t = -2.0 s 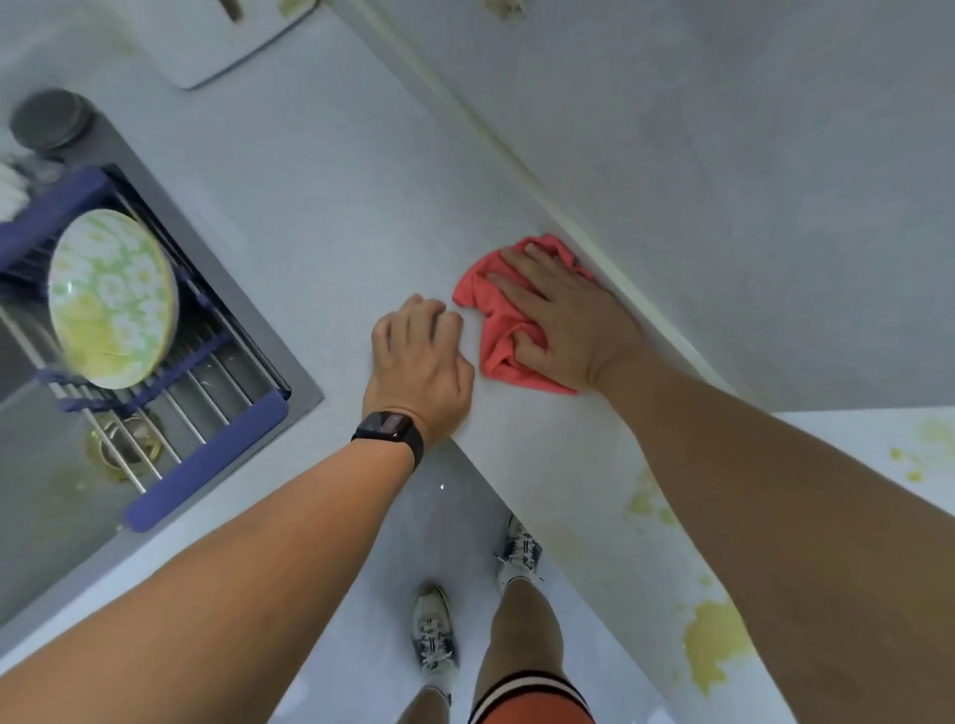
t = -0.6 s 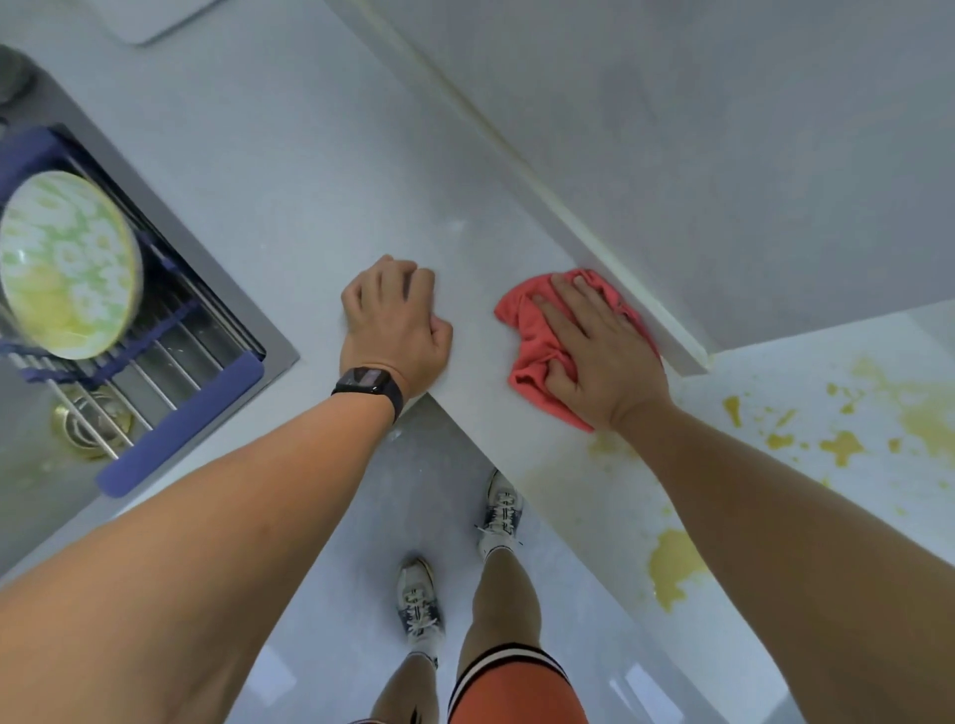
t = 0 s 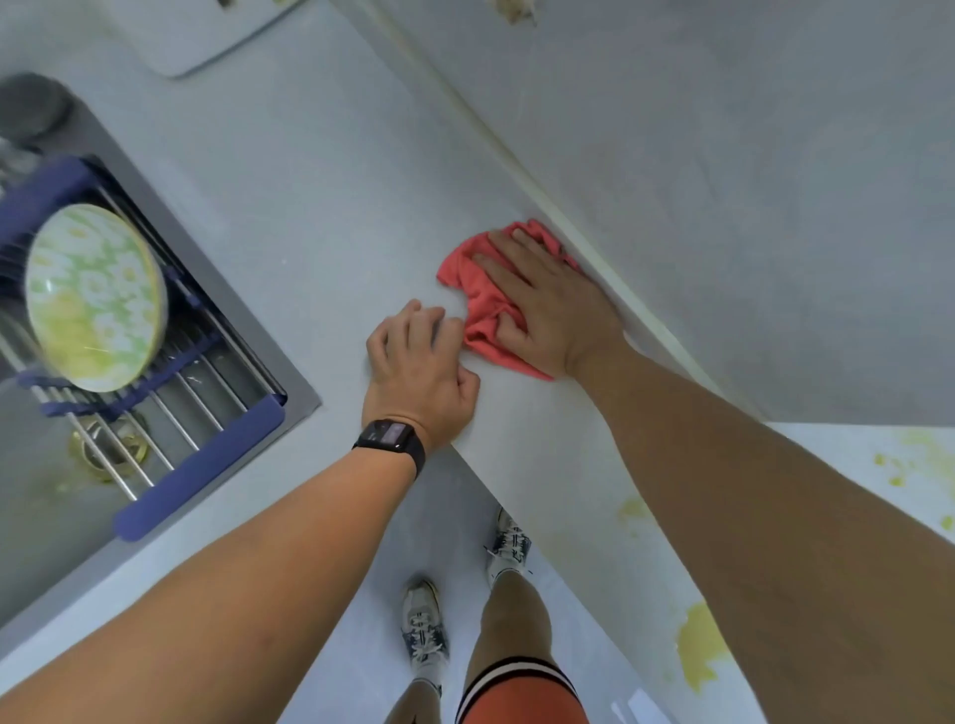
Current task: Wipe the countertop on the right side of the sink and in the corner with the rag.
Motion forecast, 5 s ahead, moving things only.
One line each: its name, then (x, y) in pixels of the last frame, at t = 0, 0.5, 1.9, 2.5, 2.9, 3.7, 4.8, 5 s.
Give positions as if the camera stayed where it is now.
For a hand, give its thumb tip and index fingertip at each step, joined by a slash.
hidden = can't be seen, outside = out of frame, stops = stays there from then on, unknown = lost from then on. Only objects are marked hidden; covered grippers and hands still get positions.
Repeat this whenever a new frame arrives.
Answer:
red cleaning rag: (507, 296) (494, 275) (627, 487) (581, 382) (602, 400) (620, 494) (580, 505) (611, 562)
left hand: (452, 371)/(447, 339) (452, 371)/(447, 338) (511, 384)/(501, 362) (500, 381)/(498, 361) (504, 385)/(497, 361) (502, 386)/(495, 360) (494, 391)/(489, 363) (541, 447)/(550, 420)
right hand: (498, 311)/(486, 250) (484, 285)/(476, 231) (592, 500)/(607, 428) (567, 402)/(557, 331) (581, 413)/(581, 350) (583, 508)/(593, 439) (542, 511)/(567, 447) (566, 577)/(590, 507)

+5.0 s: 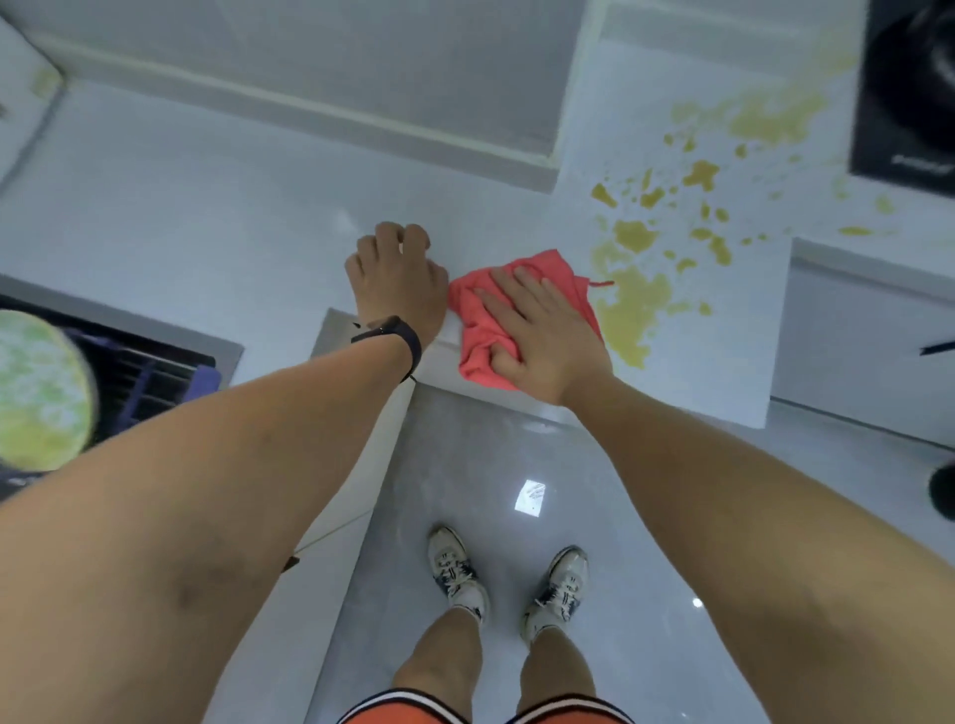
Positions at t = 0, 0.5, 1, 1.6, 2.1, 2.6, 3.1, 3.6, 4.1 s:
red cleaning rag: (522, 316) (649, 342) (657, 298) (636, 180) (633, 237) (636, 306) (630, 198) (630, 128) (677, 324)
left hand: (421, 271)/(418, 251) (521, 270)/(513, 253) (532, 273)/(518, 259) stops
right hand: (495, 346)/(486, 293) (629, 369)/(615, 314) (642, 324)/(621, 268) (614, 201)/(602, 150) (605, 262)/(594, 211) (612, 332)/(595, 274) (604, 223)/(597, 164) (598, 139)/(601, 86) (648, 337)/(651, 281)

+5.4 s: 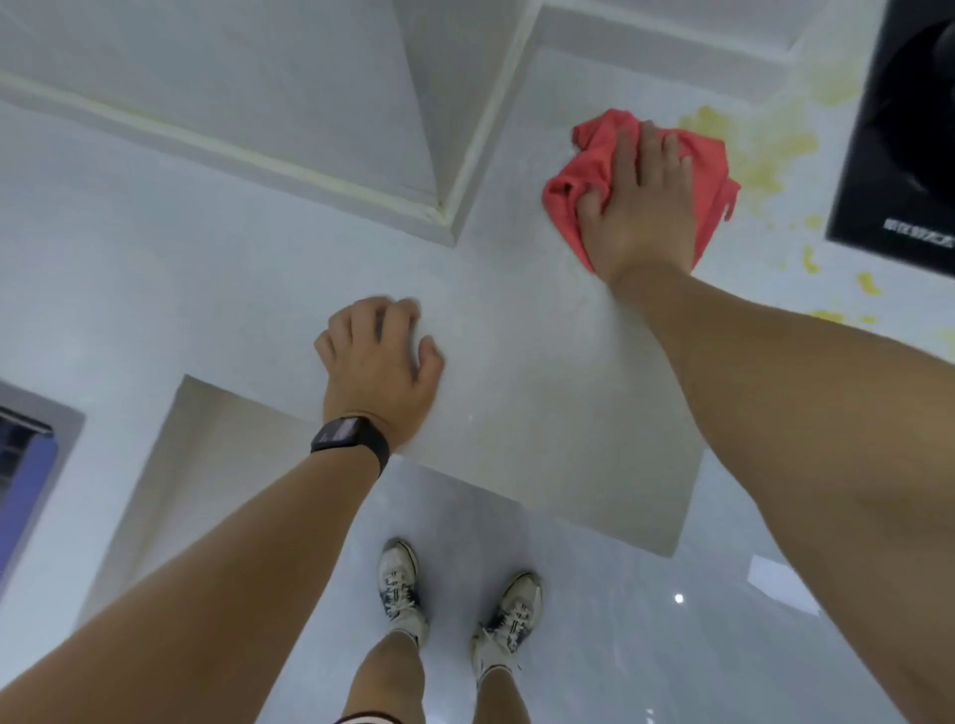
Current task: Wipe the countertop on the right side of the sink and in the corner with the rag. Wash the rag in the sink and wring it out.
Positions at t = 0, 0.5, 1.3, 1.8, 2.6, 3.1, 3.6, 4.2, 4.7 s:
red cleaning rag: (637, 187) (597, 365) (555, 262) (560, 170) (557, 347) (425, 453) hidden hidden hidden
left hand: (423, 343)/(409, 317) (423, 345)/(413, 321) (421, 346)/(410, 318) (421, 346)/(409, 316) (414, 537)/(431, 523) (131, 456)/(190, 456) unknown
right hand: (597, 188)/(632, 133) (558, 371)/(577, 308) (514, 275)/(531, 205) (517, 176)/(545, 119) (589, 438)/(583, 421) outside/(506, 46) unknown

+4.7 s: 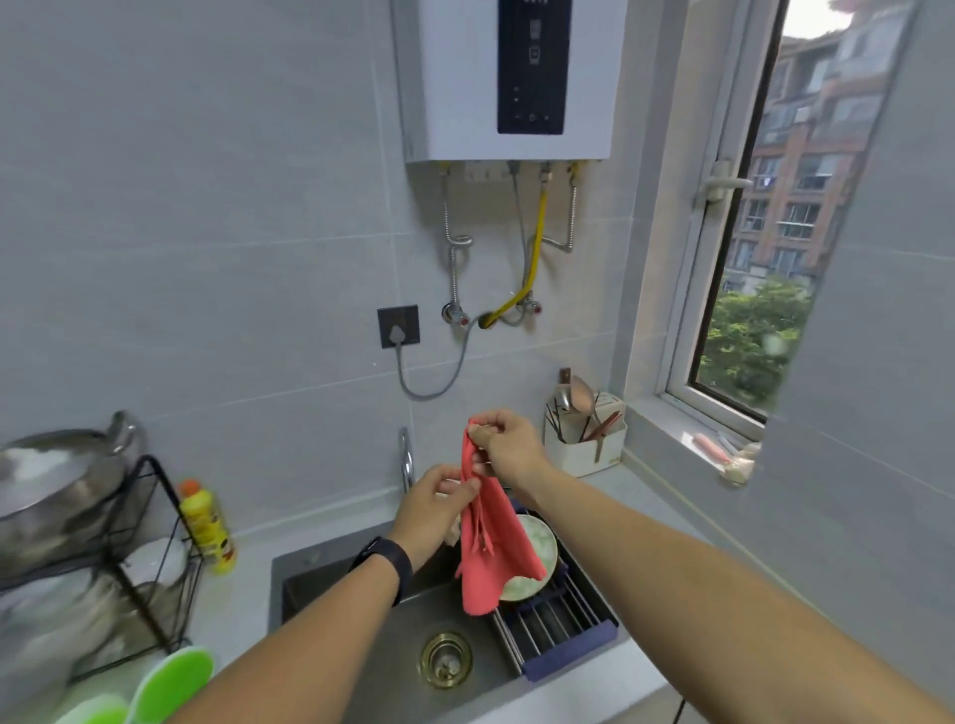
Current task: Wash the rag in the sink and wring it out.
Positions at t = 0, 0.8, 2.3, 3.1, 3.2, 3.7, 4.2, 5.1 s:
red cleaning rag: (491, 530) (394, 509) (416, 441) (385, 485) (382, 493) (363, 482) (371, 490) (358, 497)
left hand: (477, 480)/(469, 481) (378, 462)/(369, 476) (403, 495)/(401, 475) (353, 483)/(348, 482) (365, 465)/(361, 465) (351, 503)/(353, 478) (363, 475)/(374, 461) (386, 510)/(387, 501)
right hand: (474, 432)/(471, 428) (391, 435)/(394, 429) (397, 360)/(389, 353) (430, 475)/(442, 470) (409, 498)/(408, 490) (391, 462)/(390, 461) (350, 516)/(348, 476) (350, 485)/(339, 467)

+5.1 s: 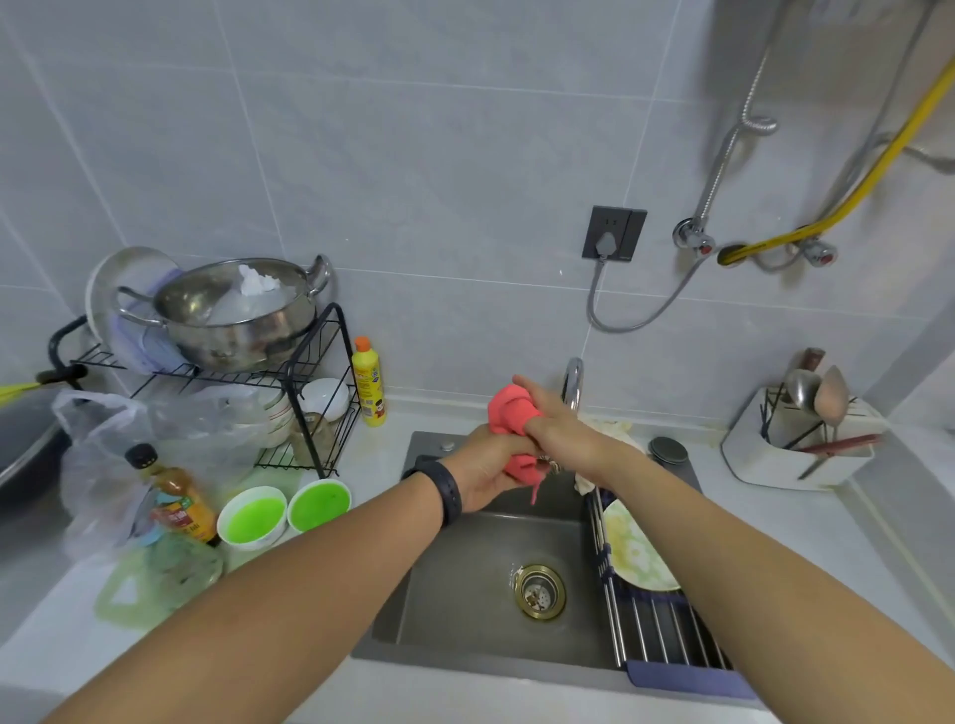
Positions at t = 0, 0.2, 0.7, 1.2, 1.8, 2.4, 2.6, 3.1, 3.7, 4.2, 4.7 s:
red cleaning rag: (516, 430) (491, 424) (510, 490) (526, 497) (515, 476) (516, 483) (516, 486) (517, 491) (513, 444) (524, 425) (581, 383)
left hand: (544, 457)/(545, 445) (522, 444)/(514, 443) (528, 509)/(520, 503) (517, 478)/(515, 468) (526, 510)/(514, 500) (534, 531)/(522, 527) (523, 534)/(512, 532) (525, 512)/(515, 499) (498, 416)/(507, 423) (490, 359)/(498, 347) (522, 436)/(534, 417)
right hand: (513, 416)/(504, 387) (532, 464)/(518, 387) (526, 473)/(520, 459) (541, 528)/(540, 519) (518, 510)/(526, 439) (524, 497)/(523, 487) (524, 508)/(529, 508) (524, 506)/(519, 485) (520, 462)/(519, 427) (541, 321)/(529, 322) (605, 246)/(593, 249)

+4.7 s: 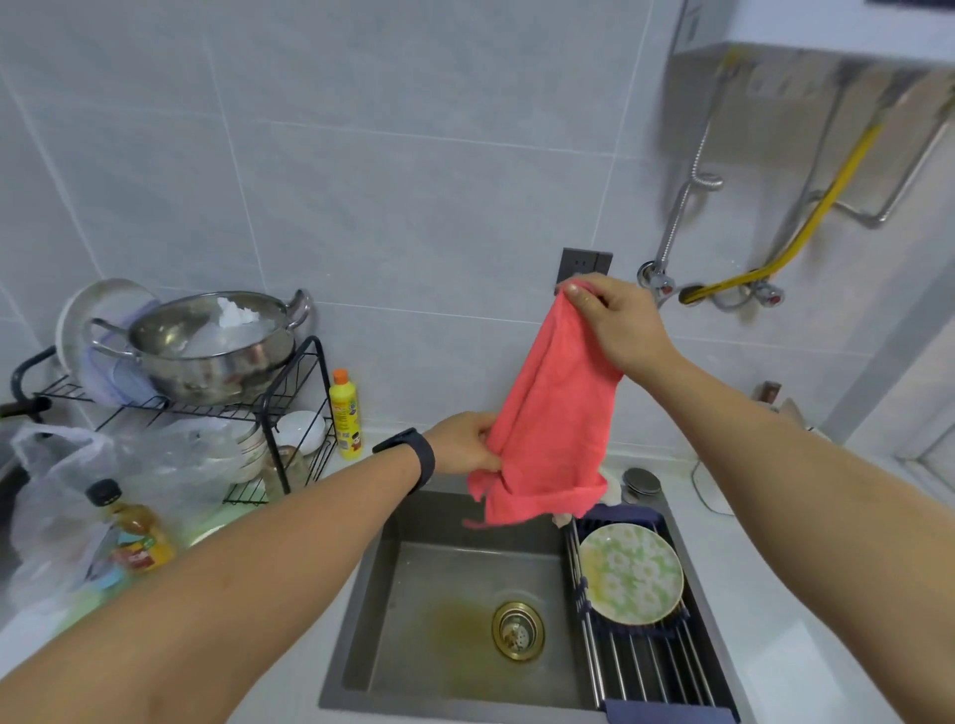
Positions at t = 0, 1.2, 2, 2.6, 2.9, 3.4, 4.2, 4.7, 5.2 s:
red cleaning rag: (552, 415) (509, 499) (502, 538) (544, 461) (552, 452) (541, 496) (617, 518) (692, 478) (723, 574)
left hand: (497, 467)/(508, 449) (508, 458)/(515, 454) (503, 470)/(490, 444) (489, 403)/(486, 390) (517, 436)/(520, 431) (531, 474)/(529, 452) (579, 473)/(579, 470) (634, 450)/(637, 433) (674, 498)/(677, 502)
right hand: (572, 287)/(561, 289) (515, 461)/(504, 453) (522, 473)/(507, 466) (619, 391)/(602, 386) (622, 367)/(608, 356) (621, 449)/(560, 469) (683, 517)/(686, 491) (778, 476)/(789, 439) (839, 607)/(843, 606)

